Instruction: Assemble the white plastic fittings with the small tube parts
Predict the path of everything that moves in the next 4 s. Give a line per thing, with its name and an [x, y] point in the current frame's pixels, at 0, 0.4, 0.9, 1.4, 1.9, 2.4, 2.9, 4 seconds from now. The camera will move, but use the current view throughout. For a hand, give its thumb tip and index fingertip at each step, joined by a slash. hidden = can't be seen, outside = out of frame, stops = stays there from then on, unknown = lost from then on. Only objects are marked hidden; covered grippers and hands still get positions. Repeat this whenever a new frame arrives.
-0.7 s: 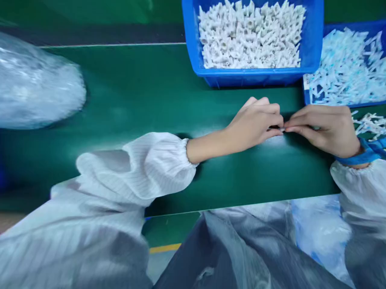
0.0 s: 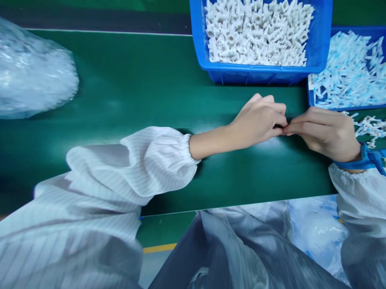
left hand: [284, 127]/[280, 133] [285, 129]/[282, 134] [284, 129]/[279, 134] [283, 128]/[280, 133] [279, 38]/[293, 39] [271, 50]/[263, 54] [272, 47]/[256, 57] [279, 28]/[289, 43]
right hand: [293, 128]/[277, 139] [300, 125]/[285, 137] [294, 124]/[278, 138] [300, 125]/[284, 133] [300, 126]/[285, 130] unknown

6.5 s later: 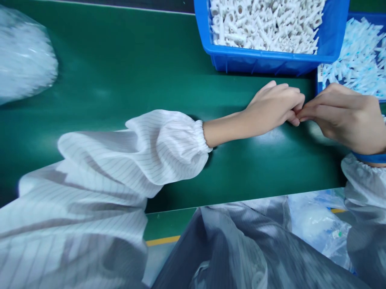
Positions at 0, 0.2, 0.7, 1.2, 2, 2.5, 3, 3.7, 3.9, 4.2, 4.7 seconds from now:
white plastic fitting: hidden hidden hidden hidden [296, 116] [309, 120] hidden hidden hidden hidden hidden
small pale blue tube: hidden hidden hidden hidden hidden hidden hidden hidden [348, 81] [336, 96] [303, 112]
left hand: [293, 116]/[290, 121] [292, 113]/[291, 120] [287, 109]/[295, 118] [285, 109]/[291, 117] [289, 116]/[290, 118] [311, 80]/[301, 85] [297, 13]/[254, 33] [245, 18]/[268, 5] [287, 1]/[286, 3] [300, 107]/[295, 117] [291, 118]/[289, 121]
right hand: [308, 115]/[294, 121] [311, 115]/[294, 121] [310, 114]/[295, 122] [301, 114]/[296, 126] [300, 115]/[292, 117] [320, 116]/[310, 118] unknown

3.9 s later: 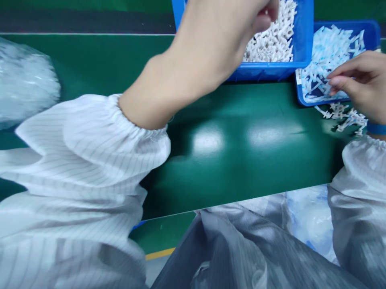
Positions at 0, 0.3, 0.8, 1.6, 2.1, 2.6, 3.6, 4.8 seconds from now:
small pale blue tube: [329, 81] [316, 96] [287, 114] [282, 120] [285, 119] [280, 122] hidden hidden
left hand: [252, 17]/[259, 16] [282, 109]/[281, 118] [278, 119]/[277, 123] [274, 123]/[273, 123] [274, 123]/[275, 125] [274, 123]/[272, 126] [275, 124]/[266, 127] [274, 125]/[275, 124]
right hand: [321, 74]/[323, 81] [312, 87]/[312, 95] [292, 116]/[288, 118] [279, 124]/[278, 124] [281, 121]/[278, 123] [281, 120]/[275, 126] [279, 115]/[274, 126] [287, 118]/[277, 129]

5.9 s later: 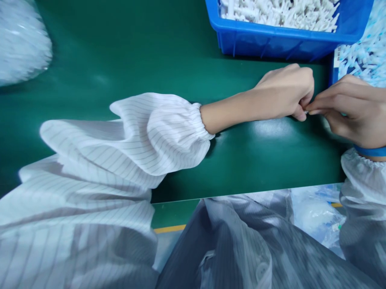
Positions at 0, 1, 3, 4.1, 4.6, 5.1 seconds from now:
small pale blue tube: hidden hidden [357, 65] [316, 99] hidden hidden
left hand: [293, 114]/[294, 114] [294, 100]/[299, 105] [320, 73]/[311, 80] [294, 102]/[296, 108] [294, 106]/[296, 111] [294, 105]/[296, 112]
right hand: [316, 105]/[303, 115] [314, 104]/[298, 112] [350, 65]/[335, 69] [307, 104]/[300, 102] [313, 105]/[302, 111] [321, 98]/[303, 107]

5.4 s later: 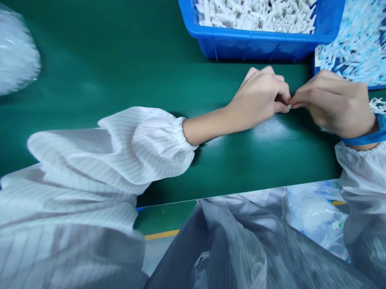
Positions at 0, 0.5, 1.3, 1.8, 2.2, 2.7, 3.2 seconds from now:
left hand: [282, 109]/[284, 111] [283, 108]/[285, 111] [286, 110]/[284, 113] [289, 105]/[285, 106] [283, 66]/[301, 61] [235, 43]/[254, 14] outside

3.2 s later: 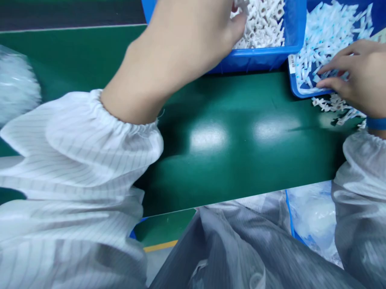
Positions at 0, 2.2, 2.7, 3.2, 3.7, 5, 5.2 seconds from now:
white plastic fitting: [242, 6] hidden hidden hidden [272, 119] [276, 116] [275, 115]
small pale blue tube: hidden hidden hidden [288, 107] [274, 117] hidden hidden
left hand: [221, 15]/outside [262, 110]/[266, 121] [262, 101]/[259, 114] unknown

